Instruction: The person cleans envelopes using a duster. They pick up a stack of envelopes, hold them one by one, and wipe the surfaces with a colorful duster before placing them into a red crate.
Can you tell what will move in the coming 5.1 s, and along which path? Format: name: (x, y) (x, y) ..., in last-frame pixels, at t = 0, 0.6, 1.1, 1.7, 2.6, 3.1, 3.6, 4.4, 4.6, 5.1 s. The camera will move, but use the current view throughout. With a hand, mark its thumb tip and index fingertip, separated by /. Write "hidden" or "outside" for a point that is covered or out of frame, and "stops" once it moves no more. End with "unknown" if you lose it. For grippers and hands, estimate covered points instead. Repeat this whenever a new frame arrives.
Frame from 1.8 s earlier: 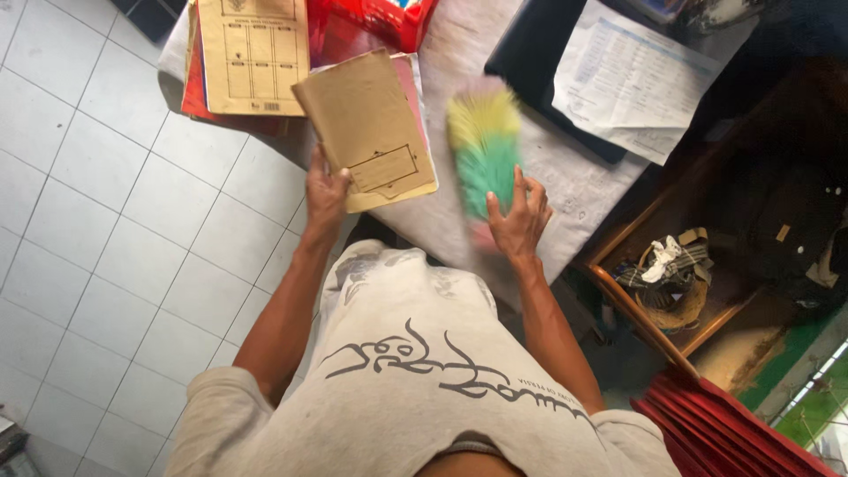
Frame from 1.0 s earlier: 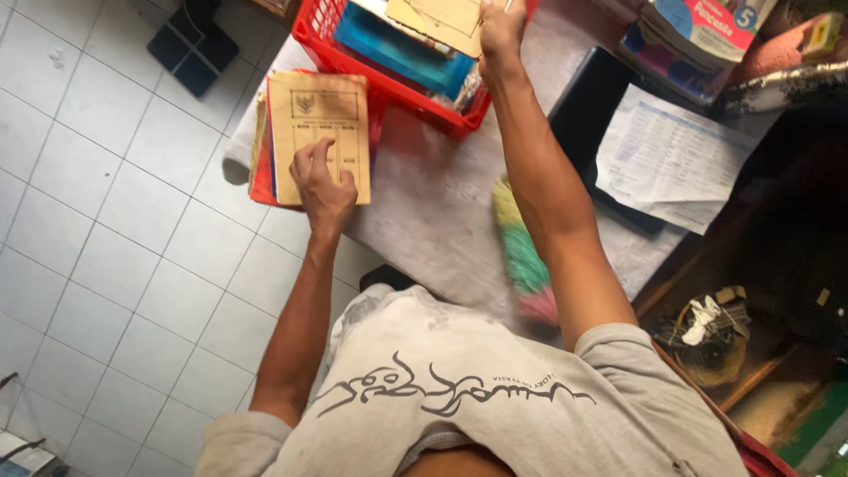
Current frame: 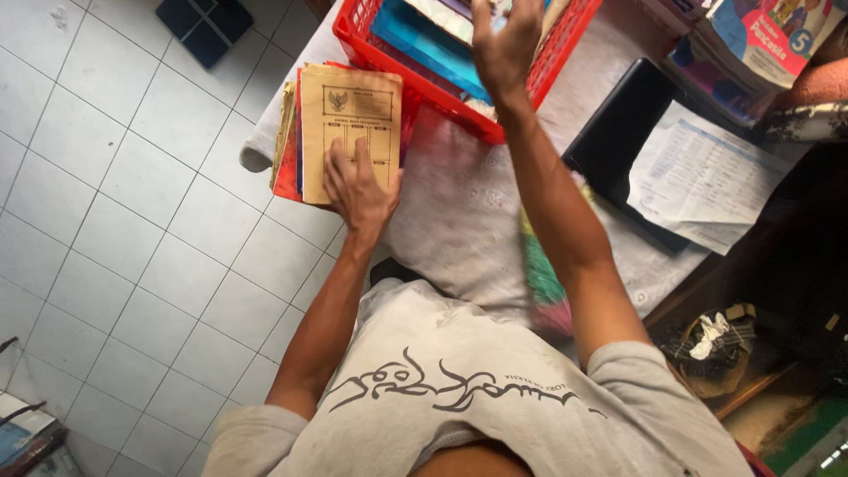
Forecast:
colorful feather duster: (543, 272) (572, 269) (570, 246) (555, 229) (615, 312) (601, 284) (538, 219) (650, 335) (647, 311) (487, 241)
brown envelope-like booklet: (350, 135) (347, 138) (481, 214) (493, 219) (503, 218) (501, 217) (490, 213) (512, 225) (531, 206) (520, 225)
left hand: (394, 173)/(358, 139) (379, 178)/(370, 138) (461, 260)/(463, 241) (473, 283)/(481, 249) (481, 273)/(488, 243) (474, 262)/(487, 241) (473, 276)/(486, 241) (483, 277)/(490, 257) (489, 295)/(498, 283) (461, 248)/(465, 235)
right hand: (477, 20)/outside (570, 319)/(604, 306) (575, 325)/(606, 302) (545, 301)/(571, 277) (603, 372)/(634, 365) (602, 355)/(622, 341) (543, 290)/(572, 268) (635, 373)/(664, 369) (630, 366)/(634, 362) (529, 323)/(544, 298)

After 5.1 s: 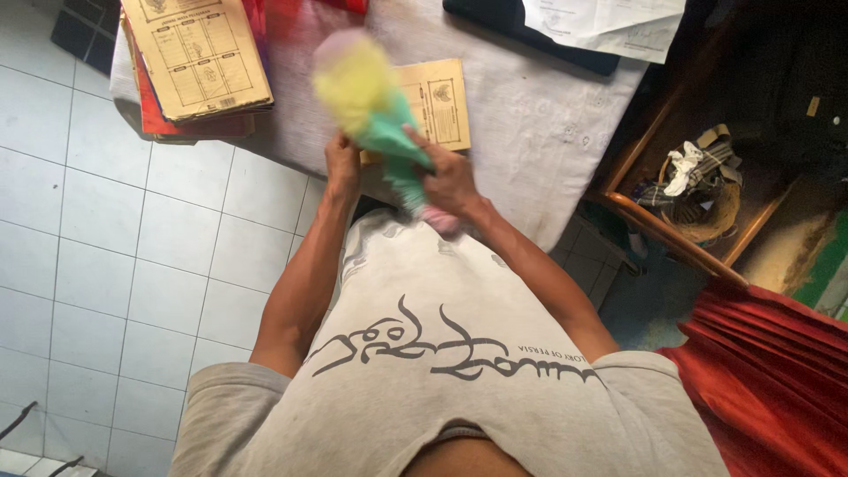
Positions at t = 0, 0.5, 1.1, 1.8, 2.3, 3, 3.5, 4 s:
colorful feather duster: (382, 126) (425, 102) (567, 153) (460, 103) (482, 115) (375, 148) (364, 142) (485, 125)
brown envelope-like booklet: (417, 109) (389, 117) (403, 114) (401, 114) (395, 74) (412, 116) (412, 119) (381, 129)
left hand: (350, 132)/(355, 123) (364, 144)/(363, 121) (362, 143)/(360, 121) (372, 159)/(369, 125) (347, 152)/(353, 128) (384, 173)/(379, 150) (391, 171)/(392, 151) (355, 187)/(348, 152)
right hand: (416, 162)/(410, 124) (445, 140)/(449, 98) (553, 185)/(571, 159) (455, 151)/(463, 111) (489, 156)/(502, 123) (424, 171)/(404, 135) (416, 168)/(396, 132) (499, 163)/(513, 131)

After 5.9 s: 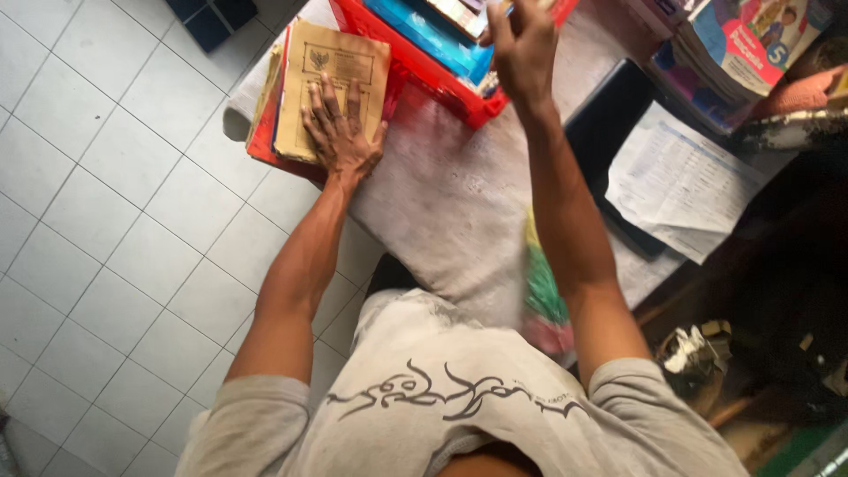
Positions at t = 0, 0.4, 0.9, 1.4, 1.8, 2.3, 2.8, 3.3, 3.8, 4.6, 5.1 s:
colorful feather duster: (541, 285) (541, 285) (574, 299) (576, 291) (541, 279) (520, 251) (520, 254) (475, 254) (507, 259) (575, 274) (462, 260)
brown booklet with torn corner: (331, 99) (331, 99) (325, 108) (318, 142) (464, 224) (460, 236) (457, 233) (481, 228) (466, 236) (469, 245) (471, 232)
left hand: (381, 121)/(350, 72) (371, 120)/(354, 83) (369, 125)/(344, 82) (298, 151)/(294, 120) (435, 222)/(446, 207) (434, 261)/(446, 226) (428, 263)/(440, 221) (435, 265)/(438, 224) (445, 268)/(450, 224) (427, 256)/(435, 254) (411, 243)/(417, 220)
right hand: outside (553, 258)/(566, 236) (548, 306)/(593, 298) (556, 304)/(580, 284) (527, 278)/(533, 262) (514, 243)/(536, 218) (504, 248)/(526, 222) (479, 256)/(487, 226) (498, 252)/(518, 227) (552, 268)/(568, 252) (476, 260)/(471, 230)

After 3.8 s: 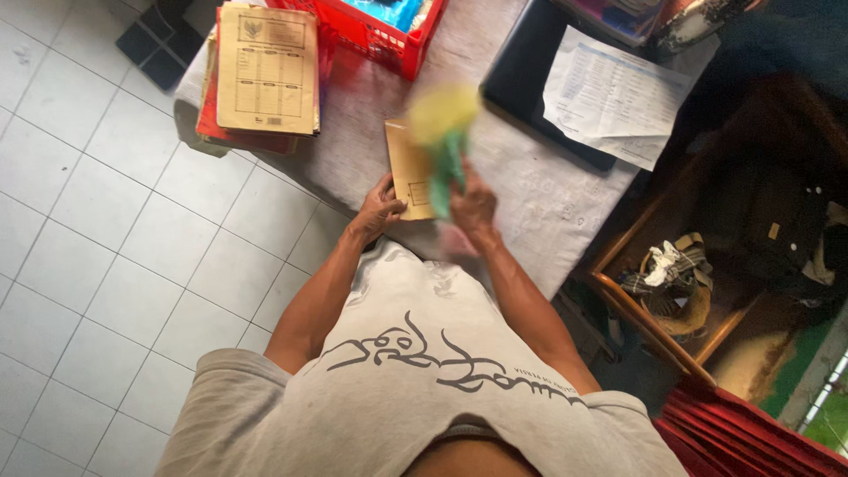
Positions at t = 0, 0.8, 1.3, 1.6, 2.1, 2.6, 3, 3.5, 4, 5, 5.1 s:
colorful feather duster: (447, 159) (504, 150) (408, 173) (376, 163) (488, 161) (423, 167) (476, 163) (512, 173) (524, 180) (405, 175) (432, 164)
brown booklet with torn corner: (419, 170) (418, 168) (426, 171) (426, 164) (421, 170) (420, 175) (418, 167) (426, 160) (423, 158) stops
left hand: (406, 207)/(405, 168) (384, 191)/(390, 186) (372, 192)/(375, 172) (366, 194)/(373, 174) (373, 189)/(379, 170) (368, 187)/(375, 175) (375, 184)/(378, 174) (382, 180)/(385, 166) (395, 201)/(399, 182) (387, 201)/(391, 192) (388, 198)/(393, 186)
right hand: (450, 178)/(463, 149) (498, 175)/(510, 159) (433, 191)/(421, 162) (405, 196)/(396, 165) (486, 181)/(498, 155) (439, 192)/(435, 160) (473, 190)/(484, 170) (509, 193)/(526, 170) (520, 204)/(534, 188) (435, 197)/(423, 165) (443, 183)/(444, 153)

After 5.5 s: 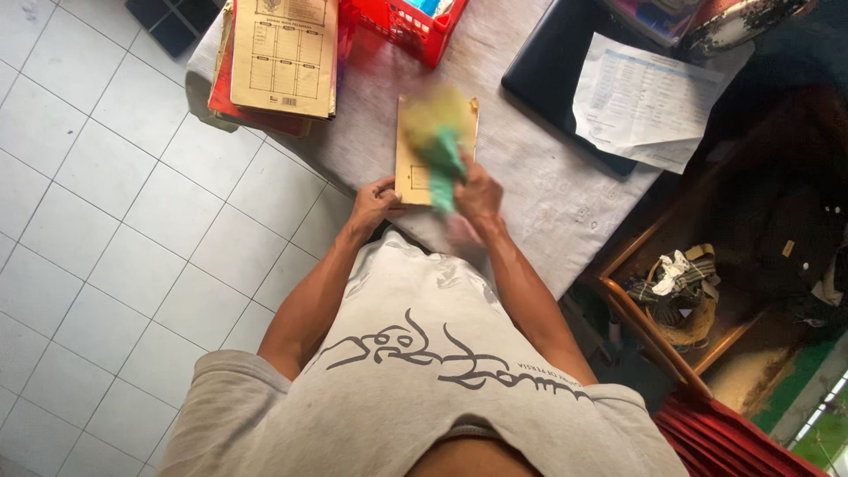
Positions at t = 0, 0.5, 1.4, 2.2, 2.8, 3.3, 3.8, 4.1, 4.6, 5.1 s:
colorful feather duster: (441, 152) (423, 171) (512, 198) stops
brown booklet with torn corner: (433, 150) (440, 158) (473, 175) (496, 105) outside outside outside hidden hidden hidden
brown envelope-like booklet: (282, 52) (282, 52) (282, 52) (282, 52) (282, 52) (282, 52) (282, 52) (282, 52) (282, 52) (235, 27)
left hand: (398, 196)/(403, 180) (405, 195)/(406, 184) (423, 182)/(433, 161) (343, 101)/(347, 79) (308, 70)/(280, 33) (308, 81)/(281, 43) (310, 81)/(280, 42) (322, 82)/(275, 39) (319, 84)/(285, 43) (232, 65)/(224, 48)
right hand: (462, 181)/(462, 148) (444, 196)/(440, 162) (472, 178)/(478, 170) (490, 154)/(502, 141) outside outside outside (416, 98)/(420, 72) (459, 189)/(460, 173) (493, 228)/(537, 201)

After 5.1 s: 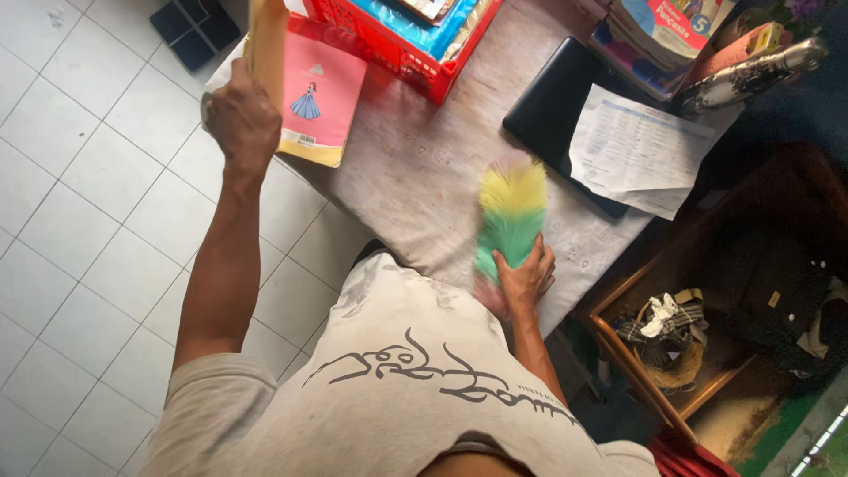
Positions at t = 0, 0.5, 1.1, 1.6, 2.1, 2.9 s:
colorful feather duster: (510, 228) (511, 226) (513, 227) (506, 224) (523, 209) (471, 198)
brown envelope-like booklet: (265, 53) (281, 84) (315, 96) (303, 93) (260, 72) (430, 209)
left hand: (257, 87)/(252, 70) (262, 67)/(254, 46) (346, 139)/(326, 102) (326, 129)/(316, 113) (252, 89)/(240, 58) (409, 238)/(420, 198)
right hand: (494, 256)/(539, 233) (488, 252)/(533, 229) (492, 245)/(530, 219) (500, 258)/(519, 231) (505, 245)/(519, 224) (468, 221)/(479, 208)

